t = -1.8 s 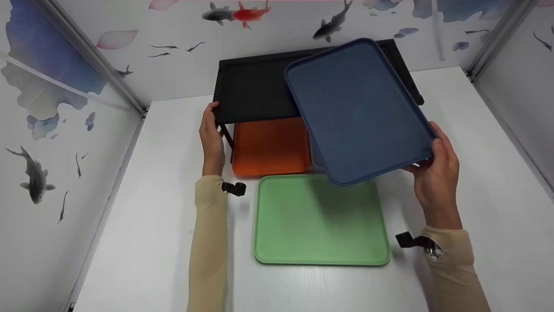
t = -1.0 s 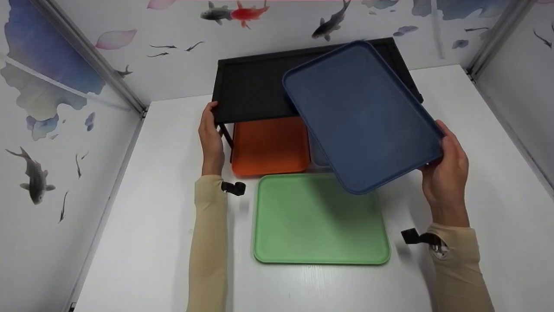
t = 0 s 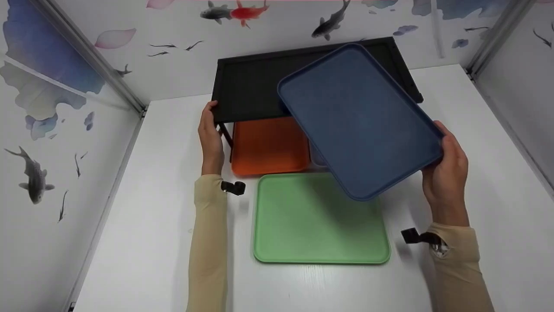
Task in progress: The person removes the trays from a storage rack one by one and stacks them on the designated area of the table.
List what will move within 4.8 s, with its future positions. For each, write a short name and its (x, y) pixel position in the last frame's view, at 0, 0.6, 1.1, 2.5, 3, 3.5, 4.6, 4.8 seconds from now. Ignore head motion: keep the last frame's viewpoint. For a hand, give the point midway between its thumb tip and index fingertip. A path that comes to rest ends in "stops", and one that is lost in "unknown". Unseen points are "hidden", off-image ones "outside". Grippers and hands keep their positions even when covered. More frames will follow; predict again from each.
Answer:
dark blue tray: (360, 120) (357, 124) (356, 127) (350, 137) (348, 141) (346, 148) (343, 160) (344, 162)
right hand: (441, 129) (438, 130) (436, 131) (432, 131) (432, 131) (430, 133) (427, 134) (426, 135)

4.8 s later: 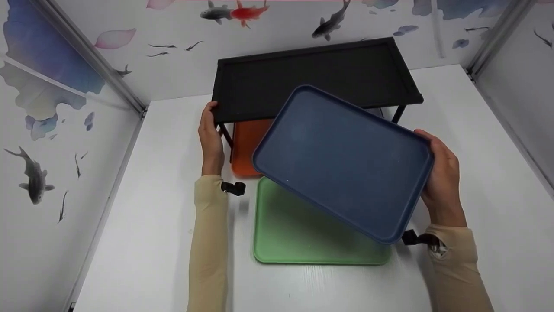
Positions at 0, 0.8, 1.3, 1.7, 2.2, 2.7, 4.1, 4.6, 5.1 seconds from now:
dark blue tray: (344, 162) (341, 167) (341, 170) (339, 172) (338, 176) (336, 182) (335, 189) (334, 192) (334, 195)
right hand: (426, 136) (424, 136) (422, 137) (421, 138) (418, 139) (415, 141) (410, 144) (408, 145) (407, 147)

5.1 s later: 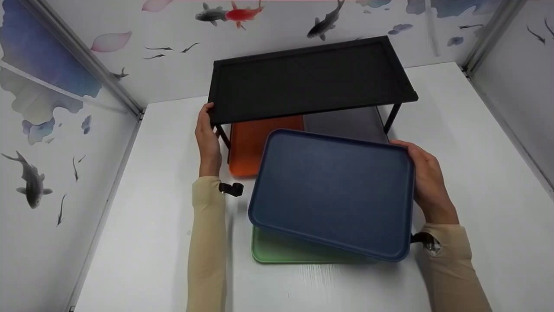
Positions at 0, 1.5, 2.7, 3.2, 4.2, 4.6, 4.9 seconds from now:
dark blue tray: (332, 194) (331, 202) (331, 209) (331, 211) (325, 210) (321, 213) (321, 215)
right hand: (402, 144) (394, 150) (386, 154) (384, 156) (378, 163) (373, 171) (372, 173)

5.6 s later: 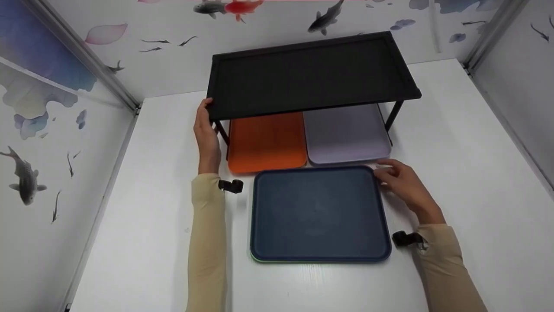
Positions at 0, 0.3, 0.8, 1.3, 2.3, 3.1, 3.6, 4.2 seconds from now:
lavender tray: (345, 124) (345, 124) (345, 123) (347, 116) (349, 120) (354, 126) (358, 132) (361, 138)
right hand: (378, 167) (392, 159) (387, 151) (388, 136) (391, 139) (405, 143) (413, 145) (422, 147)

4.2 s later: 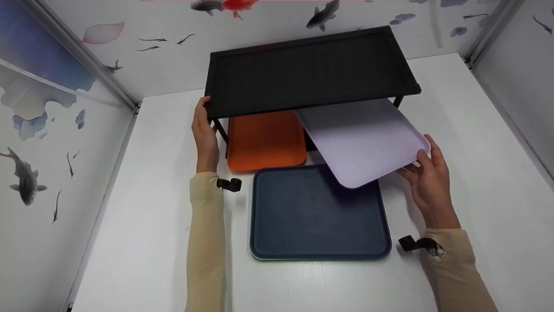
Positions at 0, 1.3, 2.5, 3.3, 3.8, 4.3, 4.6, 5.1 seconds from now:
lavender tray: (360, 134) (358, 149) (353, 159) (348, 168) (345, 173) (342, 178) (341, 181) (339, 186)
right hand: (423, 143) (431, 144) (429, 144) (424, 144) (421, 145) (417, 146) (414, 147) (409, 149)

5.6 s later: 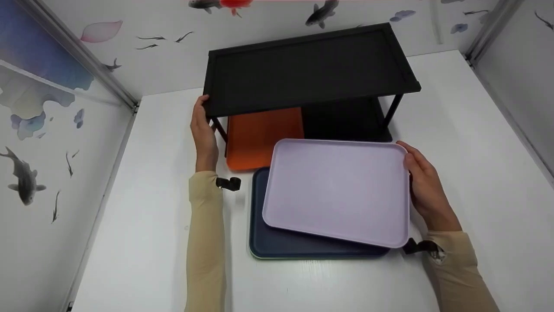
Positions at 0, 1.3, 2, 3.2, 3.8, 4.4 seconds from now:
lavender tray: (337, 192) (332, 199) (327, 201) (320, 205) stops
right hand: (402, 149) (393, 153) (388, 159) (380, 169) (376, 173) (378, 168)

